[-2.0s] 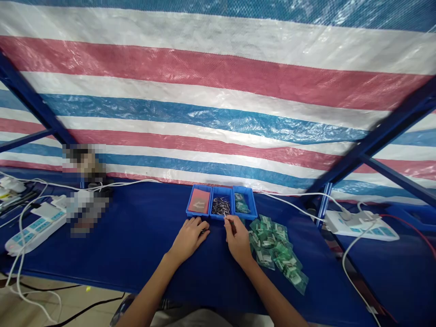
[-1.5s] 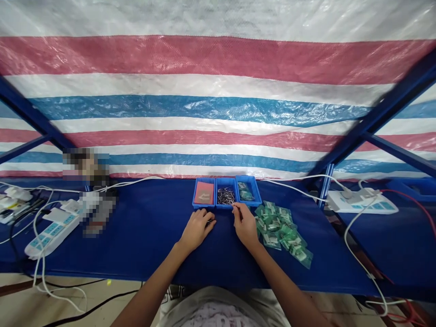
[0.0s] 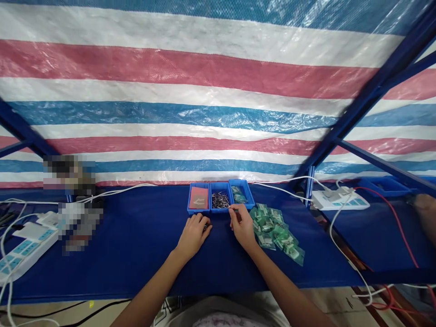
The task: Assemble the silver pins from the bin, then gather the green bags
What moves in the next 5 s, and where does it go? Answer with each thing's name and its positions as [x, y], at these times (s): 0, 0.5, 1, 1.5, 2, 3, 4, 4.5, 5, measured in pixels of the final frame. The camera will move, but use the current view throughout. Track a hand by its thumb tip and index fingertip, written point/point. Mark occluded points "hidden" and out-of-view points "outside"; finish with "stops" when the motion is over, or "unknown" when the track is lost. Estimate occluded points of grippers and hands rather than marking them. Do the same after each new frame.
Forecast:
silver pin: [230, 207] [226, 210] [223, 211] [225, 206] [213, 223] [214, 222] [217, 218] [221, 214] [225, 211]
right hand: [231, 209]/[229, 209] [227, 212]/[227, 213] [225, 213]/[225, 213] [230, 207]/[225, 207] [216, 224]/[213, 224] [221, 221]/[213, 220] [224, 217]/[220, 219] [224, 216]/[224, 218] [227, 214]/[224, 215]

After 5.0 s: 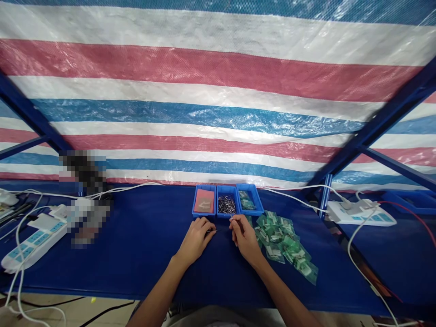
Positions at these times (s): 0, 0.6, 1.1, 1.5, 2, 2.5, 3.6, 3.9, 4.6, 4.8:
right hand: [233, 220]/[230, 221] [230, 221]/[227, 223] [230, 222]/[227, 222] [227, 224]/[230, 225] [233, 220]/[229, 220] [232, 220]/[231, 220] [227, 225]/[231, 227] [227, 225]/[229, 228] [229, 222]/[231, 230] [232, 217]/[229, 222]

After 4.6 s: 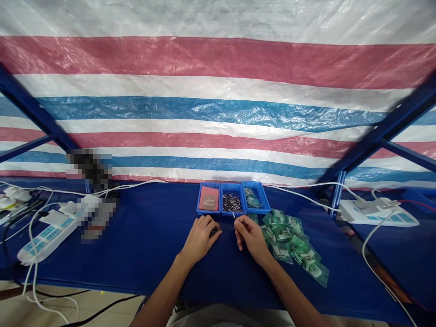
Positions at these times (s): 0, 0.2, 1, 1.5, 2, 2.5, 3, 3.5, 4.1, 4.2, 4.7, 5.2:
silver pin: [234, 215] [235, 214] [223, 231] [227, 225] [232, 222] [232, 223] [239, 215] [239, 213] [223, 229] [223, 230] [229, 224] [238, 217]
right hand: [234, 221]/[236, 229] [237, 216]/[234, 221] [227, 229]/[225, 233] [233, 224]/[228, 227] [236, 221]/[232, 222] [232, 223]/[235, 226] [240, 218]/[237, 222] [240, 216]/[239, 223] [227, 231]/[224, 231] [227, 231]/[224, 233] [234, 224]/[237, 230] [240, 219]/[237, 218]

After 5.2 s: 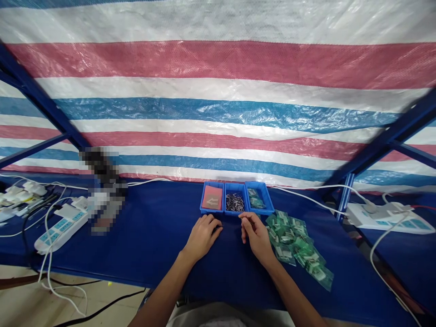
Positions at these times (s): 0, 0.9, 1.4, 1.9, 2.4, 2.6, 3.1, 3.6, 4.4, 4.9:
left hand: [221, 227]/[222, 227] [221, 227]/[221, 225] [221, 227]/[221, 227] [220, 227]/[221, 227] [221, 227]/[223, 228] [222, 229]/[225, 229] [222, 229]/[225, 228] [222, 229]/[224, 227] [224, 234]/[213, 230] [223, 233]/[217, 232]
right hand: [243, 218]/[240, 217] [244, 216]/[242, 227] [244, 217]/[245, 221] [245, 214]/[247, 226] [236, 223]/[234, 221] [230, 229]/[227, 225] [228, 228]/[228, 229] [230, 229]/[226, 229] [245, 220]/[241, 221] [242, 221]/[244, 220]

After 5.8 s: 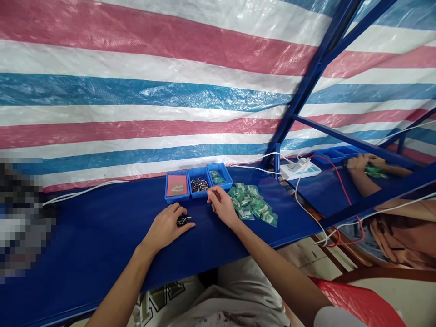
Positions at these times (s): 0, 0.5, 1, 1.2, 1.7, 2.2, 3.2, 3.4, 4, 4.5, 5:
silver pin: [208, 191] [192, 215] [194, 212] [197, 207] [200, 200] [200, 201] [205, 193] [205, 193] [206, 191] [206, 194] [208, 189]
left hand: [194, 223]/[186, 217] [191, 217]/[190, 218] [191, 214]/[192, 213] [191, 214]/[191, 214] [191, 213]/[189, 216] [193, 212]/[192, 216] [195, 210]/[191, 212] [194, 209]/[191, 211] [192, 208]/[190, 212] [192, 209]/[190, 211] [192, 209]/[193, 210]
right hand: [209, 191]/[208, 193] [195, 218]/[194, 216] [197, 211]/[198, 214] [200, 206]/[201, 209] [202, 200]/[202, 203] [202, 200]/[203, 204] [207, 192]/[206, 194] [205, 195]/[206, 196] [209, 193]/[207, 194] [206, 195]/[207, 196] [209, 191]/[208, 193]

